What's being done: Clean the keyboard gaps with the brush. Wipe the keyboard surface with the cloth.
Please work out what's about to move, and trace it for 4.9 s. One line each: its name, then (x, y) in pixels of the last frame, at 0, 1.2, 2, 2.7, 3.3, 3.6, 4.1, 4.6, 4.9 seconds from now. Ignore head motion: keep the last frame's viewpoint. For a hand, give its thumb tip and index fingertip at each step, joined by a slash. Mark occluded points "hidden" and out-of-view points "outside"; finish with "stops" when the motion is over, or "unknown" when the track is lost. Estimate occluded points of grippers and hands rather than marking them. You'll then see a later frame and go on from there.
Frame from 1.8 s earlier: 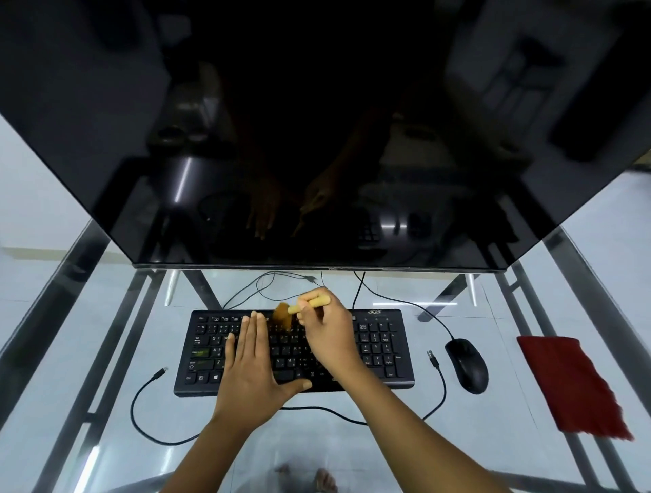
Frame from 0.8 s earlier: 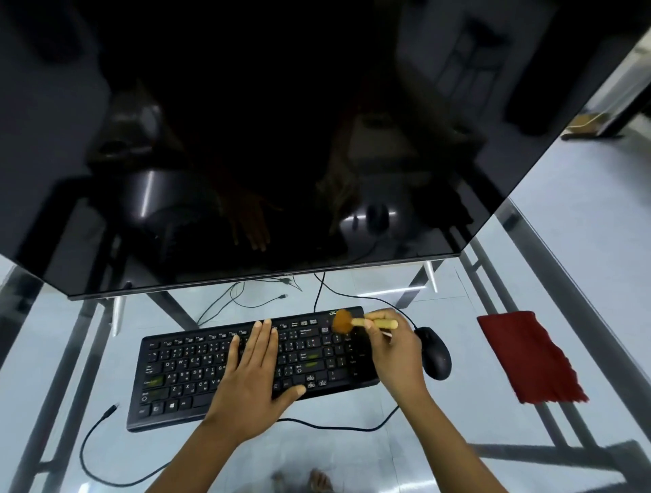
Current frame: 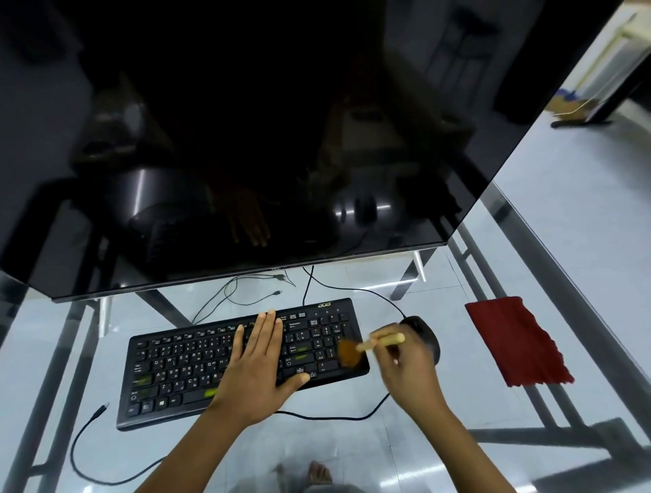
yellow-handled brush: (373, 344) (471, 350) stops
red cloth: (518, 342) (519, 328) (309, 315) (322, 324) (321, 337) (326, 338) (315, 370) (334, 329) (327, 320)
left hand: (309, 372)/(278, 319) (456, 325)/(443, 285) (296, 370)/(261, 300) (273, 393)/(248, 313) stops
right hand: (377, 337)/(371, 340) (493, 326)/(508, 314) (311, 321)/(309, 310) (302, 321)/(308, 303) (324, 309)/(323, 294) (327, 352)/(311, 329) (320, 408)/(292, 391) (326, 331)/(328, 317) (325, 315)/(321, 296)

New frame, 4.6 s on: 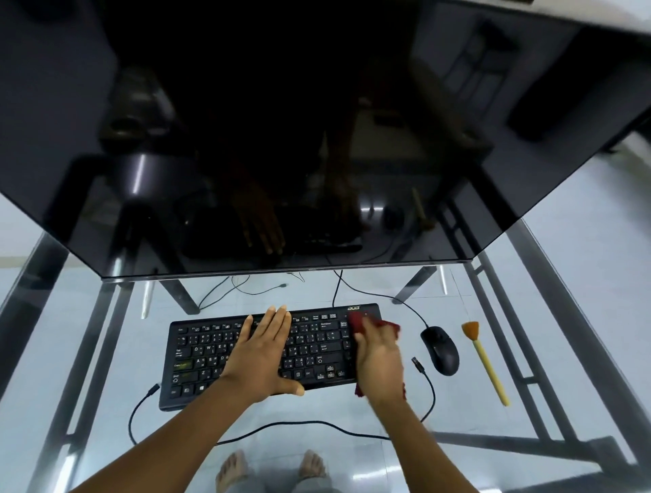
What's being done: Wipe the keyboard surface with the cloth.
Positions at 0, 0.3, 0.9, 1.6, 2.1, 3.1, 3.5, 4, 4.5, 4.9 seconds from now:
red cloth: (370, 333) (363, 324) (355, 325) (328, 333) (368, 321) (377, 348) (359, 344) (314, 325) (301, 328) (275, 356)
left hand: (308, 386)/(286, 307) (307, 387)/(287, 308) (307, 386)/(285, 307) (307, 386)/(286, 308) (307, 387)/(286, 309) (307, 391)/(287, 309) (306, 388)/(286, 309) (299, 384)/(284, 306) (235, 401)/(224, 313) (231, 400)/(221, 313)
right hand: (360, 333)/(361, 320) (358, 319)/(354, 300) (345, 316)/(344, 306) (314, 351)/(306, 340) (370, 314)/(367, 300) (353, 366)/(360, 352) (345, 363)/(334, 352) (308, 338)/(305, 334) (283, 333)/(273, 333) (258, 380)/(270, 379)

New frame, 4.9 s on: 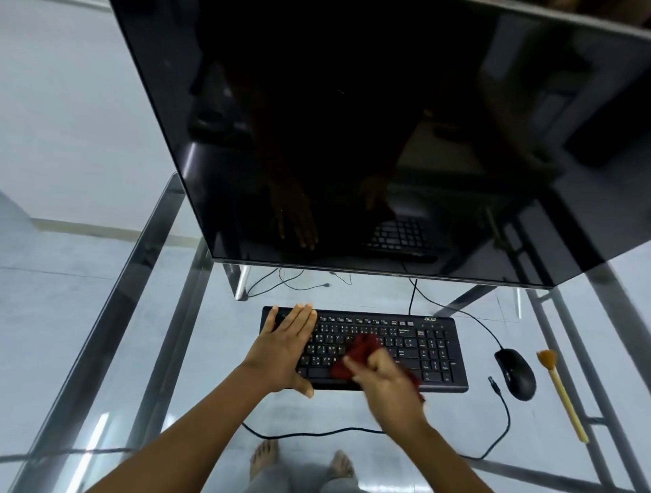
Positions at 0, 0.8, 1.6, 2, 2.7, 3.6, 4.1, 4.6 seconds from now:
red cloth: (364, 354) (348, 323) (380, 341) (394, 362) (379, 355) (323, 322) (287, 319) (300, 320)
left hand: (318, 388)/(313, 305) (318, 389)/(311, 303) (318, 385)/(314, 304) (317, 385)/(315, 306) (318, 385)/(316, 306) (285, 390)/(269, 300) (284, 388)/(262, 300) (283, 387)/(261, 303)
right hand: (348, 373)/(357, 374) (348, 327)/(340, 308) (367, 336)/(364, 335) (374, 374)/(394, 381) (346, 369)/(345, 365) (304, 324)/(311, 328) (276, 323)/(280, 324) (284, 324)/(279, 314)

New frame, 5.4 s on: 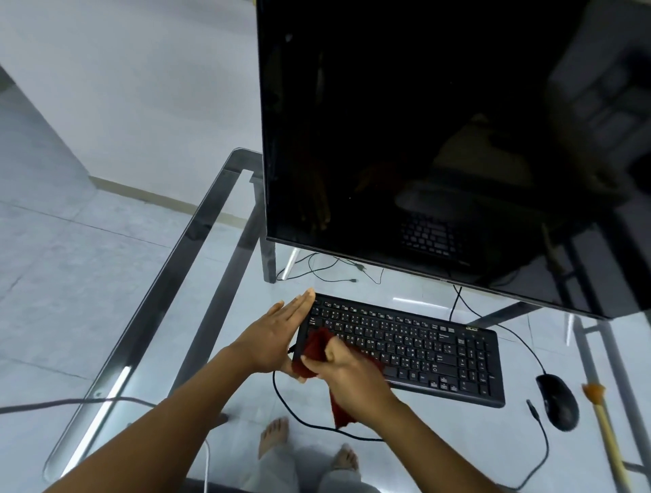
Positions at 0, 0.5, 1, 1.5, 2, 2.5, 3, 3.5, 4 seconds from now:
red cloth: (321, 353) (346, 358) (318, 336) (353, 340) (318, 311) (355, 316) (359, 315) (343, 339) (365, 353)
left hand: (312, 380)/(311, 289) (310, 376)/(311, 288) (308, 377)/(314, 290) (310, 372)/(313, 287) (308, 373)/(311, 286) (310, 373)/(311, 285) (310, 374)/(313, 287) (322, 314)/(322, 286) (320, 317)/(321, 288)
right hand: (301, 380)/(326, 375) (337, 380)/(351, 377) (325, 351)/(312, 345) (353, 356)/(344, 345) (307, 332)/(312, 326) (345, 317)/(343, 312) (355, 299)/(350, 294) (340, 361)/(323, 347) (373, 373)/(351, 360)

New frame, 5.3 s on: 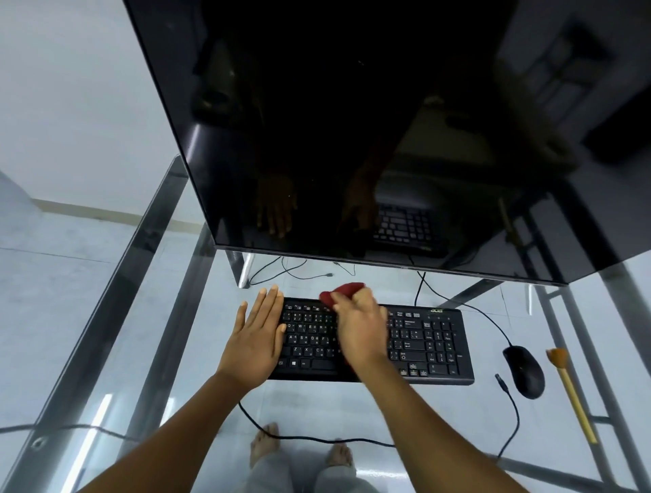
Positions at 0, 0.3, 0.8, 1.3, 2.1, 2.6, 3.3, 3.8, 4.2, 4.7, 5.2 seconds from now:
red cloth: (344, 297) (380, 312) (417, 323) (403, 313) (452, 334) (448, 354) (385, 347) (364, 322) (401, 324) (408, 329) (522, 346)
left hand: (280, 323)/(278, 294) (285, 319)/(279, 291) (347, 341)/(336, 308) (366, 336)/(353, 303) (380, 334)/(369, 299) (380, 334)/(369, 300) (363, 373)/(334, 296) (360, 374)/(336, 300) (360, 374)/(334, 306) (359, 373)/(331, 311) (469, 341)/(441, 296)
right hand: (329, 305)/(333, 305) (365, 308)/(366, 305) (413, 309)/(412, 299) (392, 328)/(383, 316) (440, 338)/(446, 342) (437, 363)/(449, 368) (374, 360)/(376, 362) (356, 324)/(364, 321) (404, 300)/(399, 290) (393, 339)/(390, 326) (568, 340)/(552, 326)

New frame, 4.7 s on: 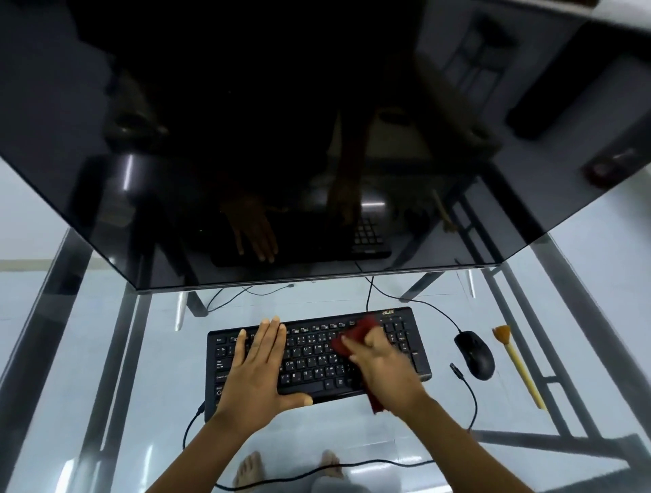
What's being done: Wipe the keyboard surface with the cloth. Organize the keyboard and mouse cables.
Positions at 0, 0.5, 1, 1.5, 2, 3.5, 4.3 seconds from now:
red cloth: (359, 338) (468, 332) (564, 342) (544, 356) (553, 357) stops
black keyboard: (316, 362) (316, 362) (316, 362) (316, 362) (316, 362) (305, 306) (302, 304)
left hand: (315, 397)/(281, 334) (414, 343)/(384, 300) (575, 329)/(571, 337) (534, 340)/(523, 343) (453, 325)/(435, 308) (248, 338)/(199, 306) (298, 327)/(268, 302)
right hand: (343, 354)/(341, 339) (504, 320)/(489, 309) (603, 322)/(582, 319) (574, 346)/(568, 338) (492, 317)/(490, 298) (375, 323)/(386, 302) (466, 347)/(473, 328)

